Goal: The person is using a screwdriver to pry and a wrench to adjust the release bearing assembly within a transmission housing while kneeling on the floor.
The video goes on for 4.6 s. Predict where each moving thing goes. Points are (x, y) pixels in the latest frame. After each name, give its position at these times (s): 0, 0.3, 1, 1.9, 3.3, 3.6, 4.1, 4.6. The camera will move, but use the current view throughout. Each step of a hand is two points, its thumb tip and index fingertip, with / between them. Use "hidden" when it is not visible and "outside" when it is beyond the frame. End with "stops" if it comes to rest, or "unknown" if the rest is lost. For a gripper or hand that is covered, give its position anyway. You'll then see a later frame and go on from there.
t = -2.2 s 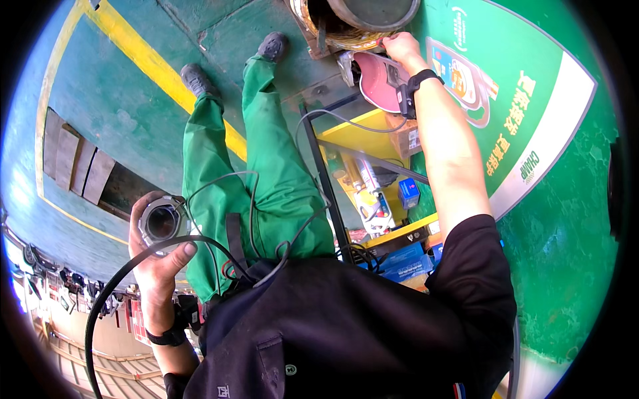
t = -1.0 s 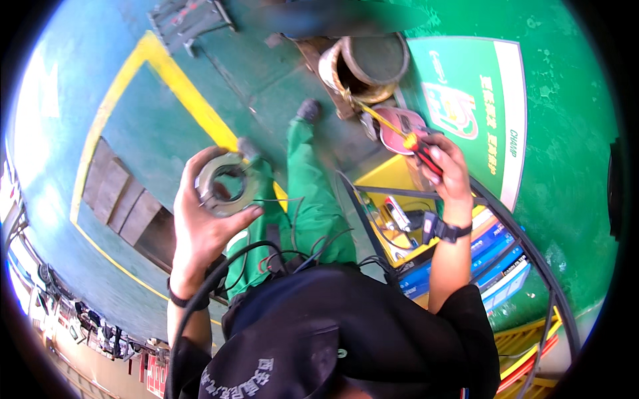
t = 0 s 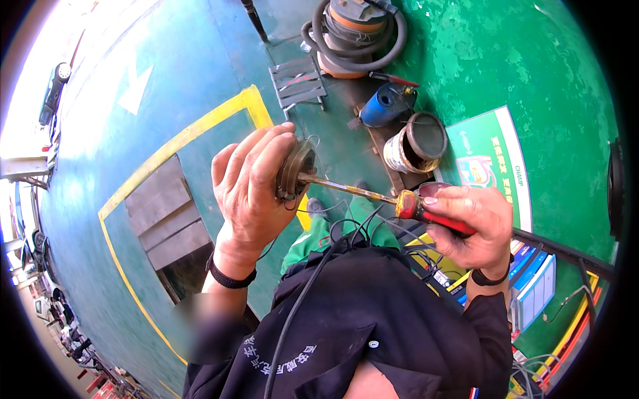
round metal release bearing: (296, 172) (280, 161) (319, 132) (357, 140) (340, 186) (344, 192) (342, 183) (346, 192)
red and black handled screwdriver: (394, 201) (395, 187) (437, 154) (445, 175) (465, 193) (469, 200) (465, 196) (463, 209)
left hand: (308, 165)/(291, 139) (302, 154)/(270, 125) (325, 125)/(324, 98) (357, 134)/(376, 101) (295, 147)/(334, 144) (327, 178)/(335, 144) (352, 209)/(329, 133) (372, 236)/(321, 138)
right hand: (433, 221)/(432, 200) (446, 190)/(428, 176) (481, 160)/(464, 152) (488, 167)/(461, 175) (495, 205)/(506, 188) (504, 211)/(508, 186) (500, 207)/(500, 185) (494, 219)/(496, 198)

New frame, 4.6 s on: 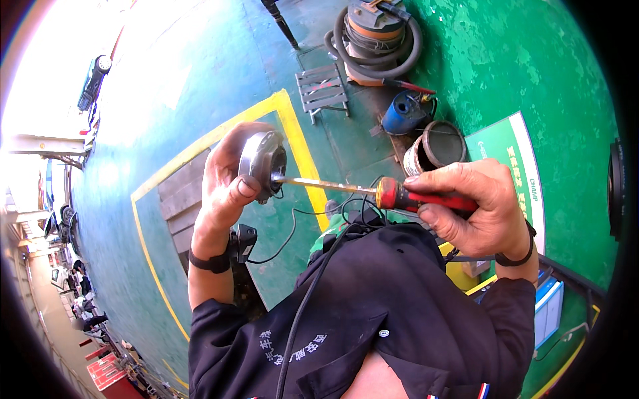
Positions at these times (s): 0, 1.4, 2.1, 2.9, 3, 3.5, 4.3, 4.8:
round metal release bearing: (264, 166) (248, 174) (246, 172) (257, 186) (260, 188) (251, 189) (251, 200) (234, 205)
red and black handled screwdriver: (377, 192) (369, 188) (388, 168) (366, 182) (367, 191) (358, 194) (368, 191) (355, 180)
left hand: (250, 188)/(267, 129) (279, 205)/(226, 163) (194, 162)/(257, 153) (218, 161)/(265, 178) (227, 168)/(267, 180) (232, 212)/(246, 146) (267, 246)/(231, 171) (221, 243)/(223, 168)
right hand: (425, 209)/(419, 183) (420, 188)/(405, 176) (443, 176)/(429, 156) (419, 195)/(404, 174) (418, 196)/(406, 173) (406, 180)/(394, 176) (425, 178)/(401, 172) (407, 158)/(380, 164)

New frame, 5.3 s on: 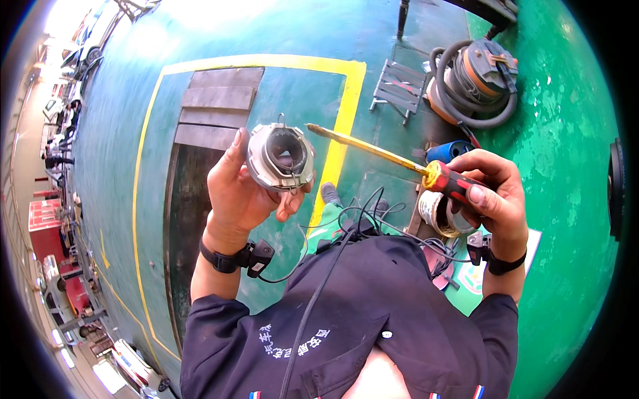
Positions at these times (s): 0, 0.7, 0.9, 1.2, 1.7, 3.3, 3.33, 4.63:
round metal release bearing: (281, 157) (183, 124) (169, 109) (164, 73) (153, 33) (105, 36) (105, 36) (89, 62)
red and black handled screwdriver: (419, 170) (219, 87) (207, 59) (192, 28) (177, 2) (115, 20) (114, 20) (100, 52)
left hand: (235, 126)/(305, 141) (163, 111)/(189, 117) (154, 102)/(172, 103) (150, 73)/(168, 68) (142, 35)/(158, 33) (106, 40)/(100, 35) (106, 40)/(100, 35) (91, 65)/(86, 61)
right hand: (474, 191)/(451, 167) (257, 83)/(218, 67) (233, 50)/(207, 39) (212, 13)/(195, 11) outside (121, 12)/(116, 13) (120, 12)/(116, 13) (102, 45)/(102, 47)

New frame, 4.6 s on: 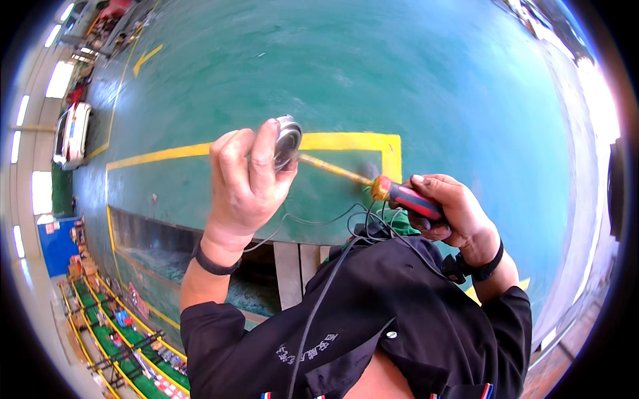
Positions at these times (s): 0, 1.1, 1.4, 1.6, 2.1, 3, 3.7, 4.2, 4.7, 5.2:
round metal release bearing: (286, 143) (156, 17) (155, 6) outside outside (131, 24) (132, 11) (128, 17) (126, 11) (120, 18)
red and black handled screwdriver: (372, 184) (196, 5) outside outside outside outside outside outside outside outside
left hand: (282, 152)/(278, 121) (163, 21)/(152, 9) (160, 6)/(153, 3) outside outside (129, 25)/(137, 20) (128, 13)/(135, 9) (125, 20)/(130, 16) (122, 14)/(127, 10) (117, 19)/(121, 18)
right hand: (421, 173)/(403, 200) outside/(201, 4) outside outside outside outside outside outside outside outside

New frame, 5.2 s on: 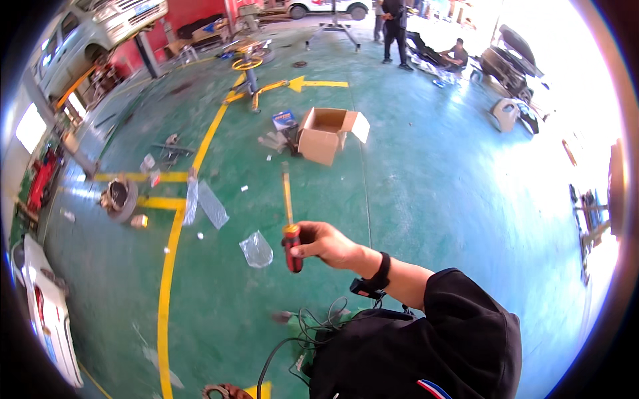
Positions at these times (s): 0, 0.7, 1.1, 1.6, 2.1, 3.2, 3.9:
round metal release bearing: (215, 393) (117, 253) (92, 215) (91, 185) (97, 177) (127, 181) (127, 187)
red and black handled screwdriver: (291, 221) (206, 152) (137, 135) (121, 139) (119, 153) (122, 184) (120, 186)
left hand: (198, 396)/(208, 382) (104, 254)/(121, 247) (81, 222)/(95, 211) (83, 190)/(93, 184) (93, 178)/(99, 178) (125, 184)/(130, 179) (124, 191)/(130, 184)
right hand: (294, 253)/(286, 240) (204, 162)/(207, 155) (139, 139)/(140, 138) (121, 139)/(124, 138) (119, 151)/(122, 150) (123, 181)/(122, 180) (121, 183)/(120, 182)

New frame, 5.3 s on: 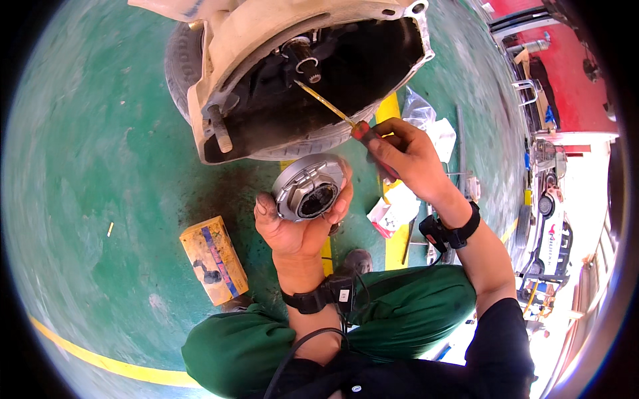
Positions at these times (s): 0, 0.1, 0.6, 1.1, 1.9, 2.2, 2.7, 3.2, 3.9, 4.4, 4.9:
round metal release bearing: (310, 188) (307, 188) (317, 188) (319, 187) (324, 186) (319, 185) (300, 196) (292, 201) (296, 205) (294, 204) (278, 199)
red and black handled screwdriver: (353, 125) (356, 125) (364, 80) (341, 71) (359, 85) (368, 86) (342, 106) (350, 116) (362, 107) (345, 117) (435, 120)
left hand: (241, 201)/(338, 162) (239, 203)/(337, 161) (247, 204)/(341, 165) (246, 203)/(340, 159) (252, 198)/(335, 158) (245, 199)/(334, 156) (220, 218)/(325, 161) (219, 217)/(317, 158) (216, 227)/(328, 163) (213, 230)/(323, 164) (205, 227)/(316, 163)
right hand: (374, 147)/(372, 141) (374, 150)/(376, 135) (392, 109)/(393, 81) (390, 85)/(385, 62) (389, 77)/(392, 106) (397, 90)/(390, 124) (368, 108)/(356, 141) (364, 139)/(373, 138) (374, 137)/(393, 121) (359, 142)/(366, 131) (441, 155)/(446, 133)

